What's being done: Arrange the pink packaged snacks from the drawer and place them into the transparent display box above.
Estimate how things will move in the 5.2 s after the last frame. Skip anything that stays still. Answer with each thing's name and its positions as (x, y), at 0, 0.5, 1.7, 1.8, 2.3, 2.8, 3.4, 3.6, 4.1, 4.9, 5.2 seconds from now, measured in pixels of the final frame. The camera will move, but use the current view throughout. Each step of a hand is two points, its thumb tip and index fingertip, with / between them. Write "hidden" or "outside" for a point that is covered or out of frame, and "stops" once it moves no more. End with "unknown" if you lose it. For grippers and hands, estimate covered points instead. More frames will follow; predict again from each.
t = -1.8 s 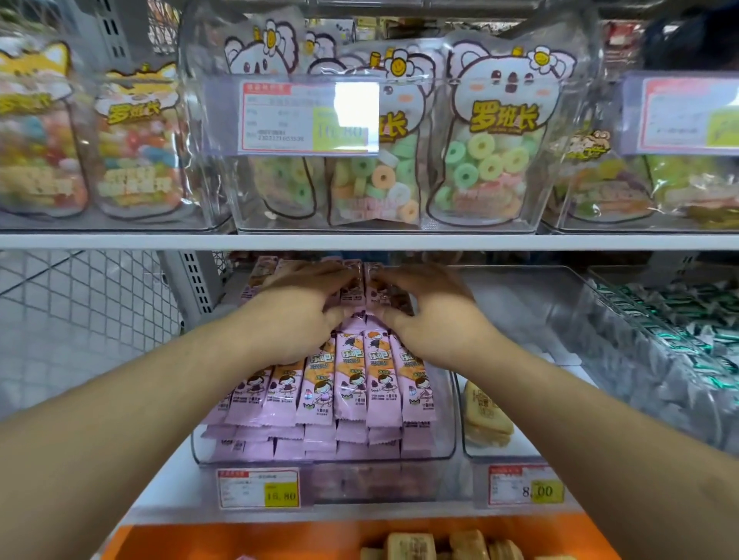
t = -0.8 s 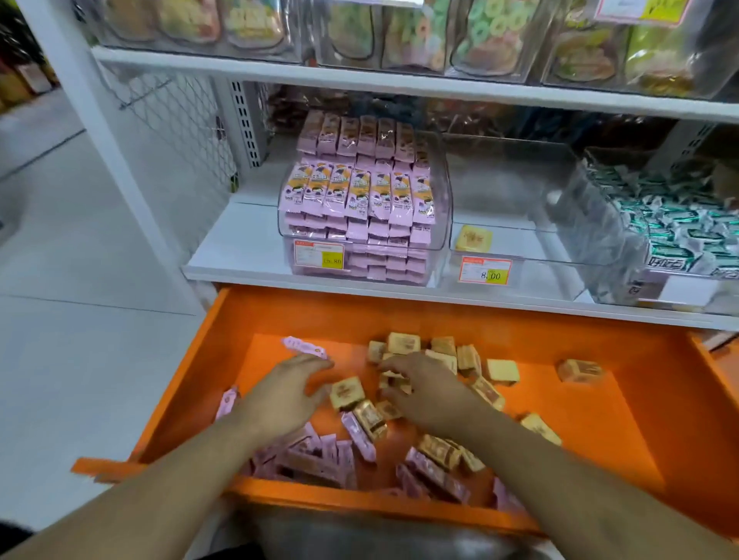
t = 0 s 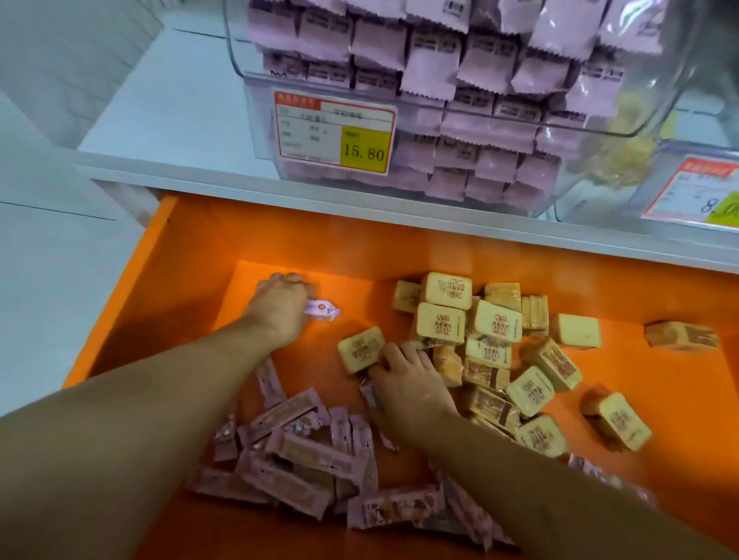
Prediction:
pink snack packet: (316, 309) (335, 311) (619, 219) (599, 199) (708, 114) outside outside outside outside outside outside
pink snack packet: (375, 406) (409, 414) outside outside hidden outside outside outside outside outside outside
left hand: (306, 310)/(316, 293) (333, 340)/(320, 309) outside/(657, 197) (728, 263)/(633, 181) unknown
right hand: (367, 404)/(372, 369) (386, 392)/(391, 357) outside outside unknown

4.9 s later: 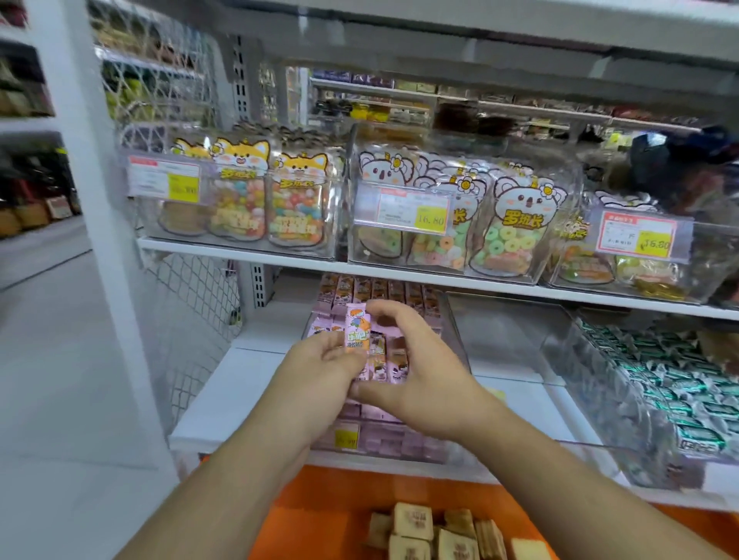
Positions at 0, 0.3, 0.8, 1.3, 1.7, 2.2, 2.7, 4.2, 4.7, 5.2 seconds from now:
pink snack packet: (357, 335) (325, 326) (316, 334) stops
pink snack packet: hidden hidden hidden outside outside outside outside (419, 477) (414, 475) (366, 354)
pink snack packet: hidden hidden hidden outside outside outside outside (457, 481) (449, 479) (390, 370)
left hand: (362, 349)/(353, 329) (307, 326)/(309, 309) (296, 342)/(308, 322) (273, 420)/(266, 400) outside/(255, 531) outside outside/(299, 558) (456, 517)/(439, 447) (421, 537)/(408, 418) (364, 380)/(363, 340)
right hand: (349, 387)/(367, 307) (308, 358)/(329, 299) (297, 352)/(317, 305) (311, 455)/(324, 417) outside outside outside (437, 517)/(453, 419) (434, 516)/(448, 435) (380, 391)/(394, 340)

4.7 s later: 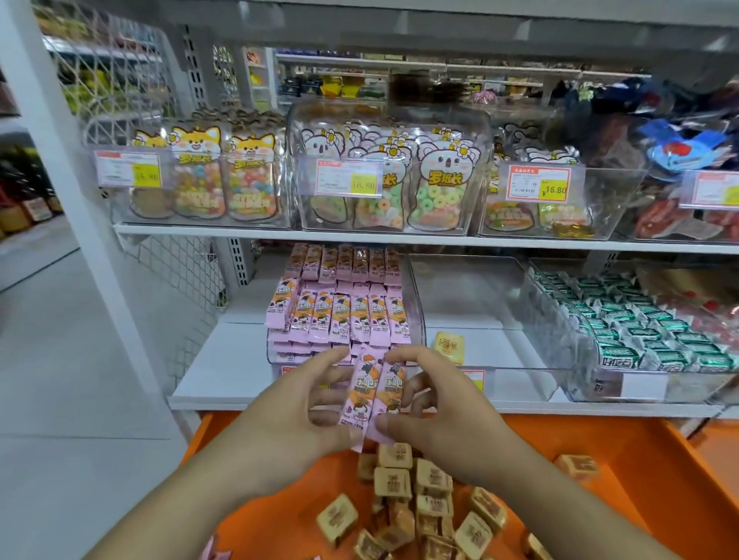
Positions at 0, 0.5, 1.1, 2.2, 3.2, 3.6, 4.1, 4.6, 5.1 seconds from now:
pink snack packet: (361, 394) (324, 307) (305, 306) (301, 300) stops
pink snack packet: (389, 394) (346, 319) (326, 309) (324, 305) stops
pink snack packet: hidden hidden hidden hidden outside (300, 546) (343, 469) (387, 438) (353, 393)
pink snack packet: outside outside outside outside outside outside (392, 488) (423, 463) (429, 394)
left hand: (364, 434)/(355, 351) (320, 326)/(318, 295) (300, 313)/(297, 295) (278, 328)/(285, 305) outside/(298, 552) (298, 553)/(295, 538) (362, 457)/(338, 472) (414, 439)/(409, 433) (374, 390)/(367, 383)
right hand: (375, 420)/(386, 360) (334, 334)/(345, 292) (311, 317)/(318, 284) (311, 328)/(318, 290) outside outside/(333, 558) (397, 465)/(402, 462) (411, 385)/(446, 430) (440, 352)/(427, 358)

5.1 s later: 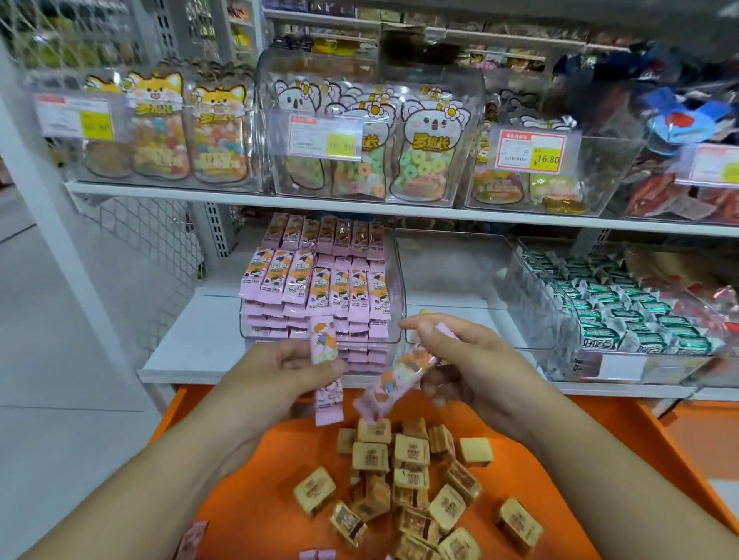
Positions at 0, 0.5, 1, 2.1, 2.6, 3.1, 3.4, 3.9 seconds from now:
pink snack packet: (327, 369) (337, 355) (342, 337) (322, 279) stops
pink snack packet: (403, 372) (376, 357) (370, 340) (341, 281) stops
left hand: (346, 366)/(341, 359) (350, 347)/(317, 345) (353, 333)/(344, 318) (326, 301)/(331, 258) (319, 294)/(323, 256) (322, 297)/(329, 259) (362, 338)/(372, 311) (407, 503)/(411, 483)
right hand: (416, 328)/(403, 334) (388, 353)/(404, 375) (374, 328)/(379, 318) (340, 288)/(339, 265) (337, 296)/(338, 260) (343, 303)/(342, 260) (402, 342)/(394, 308) (458, 511)/(447, 481)

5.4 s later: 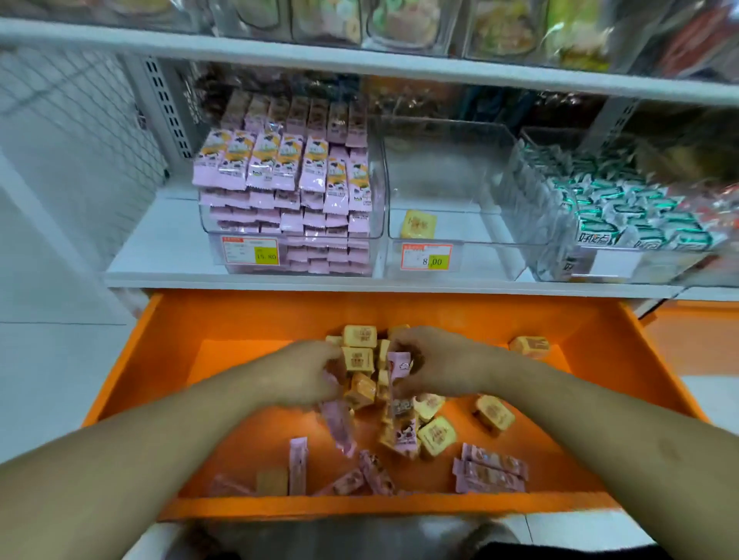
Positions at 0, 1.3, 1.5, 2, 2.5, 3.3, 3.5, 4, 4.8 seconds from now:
pink snack packet: (336, 418) (346, 260) (335, 259) (356, 279) (351, 225) (335, 167) stops
pink snack packet: (402, 398) (389, 258) (412, 256) (391, 271) (383, 221) (358, 169) stops
left hand: (342, 390)/(346, 382) (366, 283)/(354, 217) (351, 287)/(358, 222) (364, 237)/(334, 241) (361, 282)/(357, 203) (351, 194)/(344, 144) (351, 194)/(341, 145) (331, 176)/(333, 137) (329, 289)/(333, 268)
right hand: (390, 396)/(396, 371) (393, 225)/(410, 222) (411, 220)/(427, 221) (381, 229)/(406, 236) (382, 231)/(392, 197) (360, 183)/(362, 148) (359, 183)/(361, 150) (364, 177)/(365, 139) (371, 268)/(366, 260)

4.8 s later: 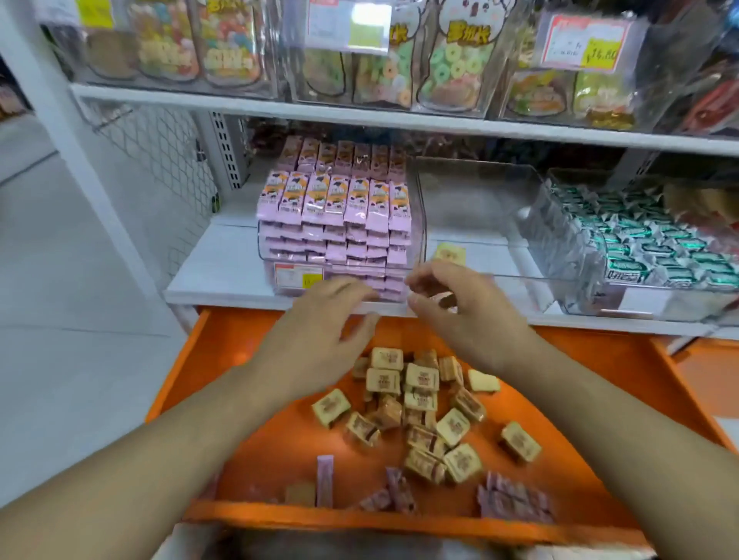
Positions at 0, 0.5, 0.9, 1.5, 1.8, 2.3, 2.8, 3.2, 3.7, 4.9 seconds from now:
pink snack packet: (324, 480) (324, 480) (327, 484) (371, 414) (386, 357) (371, 266) (366, 241) (396, 242) (384, 239) (347, 212)
pink snack packet: (400, 490) (400, 490) (392, 485) (410, 395) (416, 333) (418, 276) (430, 273) (425, 288) (408, 283) (385, 243)
left hand: (375, 314)/(377, 295) (340, 463)/(350, 440) (338, 477)/(337, 470) (362, 410)/(366, 386) (398, 346)/(397, 297) (376, 272)/(377, 255) (351, 274)/(357, 271) (374, 276)/(386, 279) (373, 286)/(380, 283) (375, 286)/(351, 223)
right hand: (413, 297)/(409, 289) (407, 487)/(380, 462) (395, 498)/(386, 485) (411, 404)/(403, 345) (395, 350)/(409, 334) (394, 290)/(413, 270) (401, 292)/(418, 286) (398, 294)/(389, 290) (400, 287)/(397, 294) (382, 266)/(396, 239)

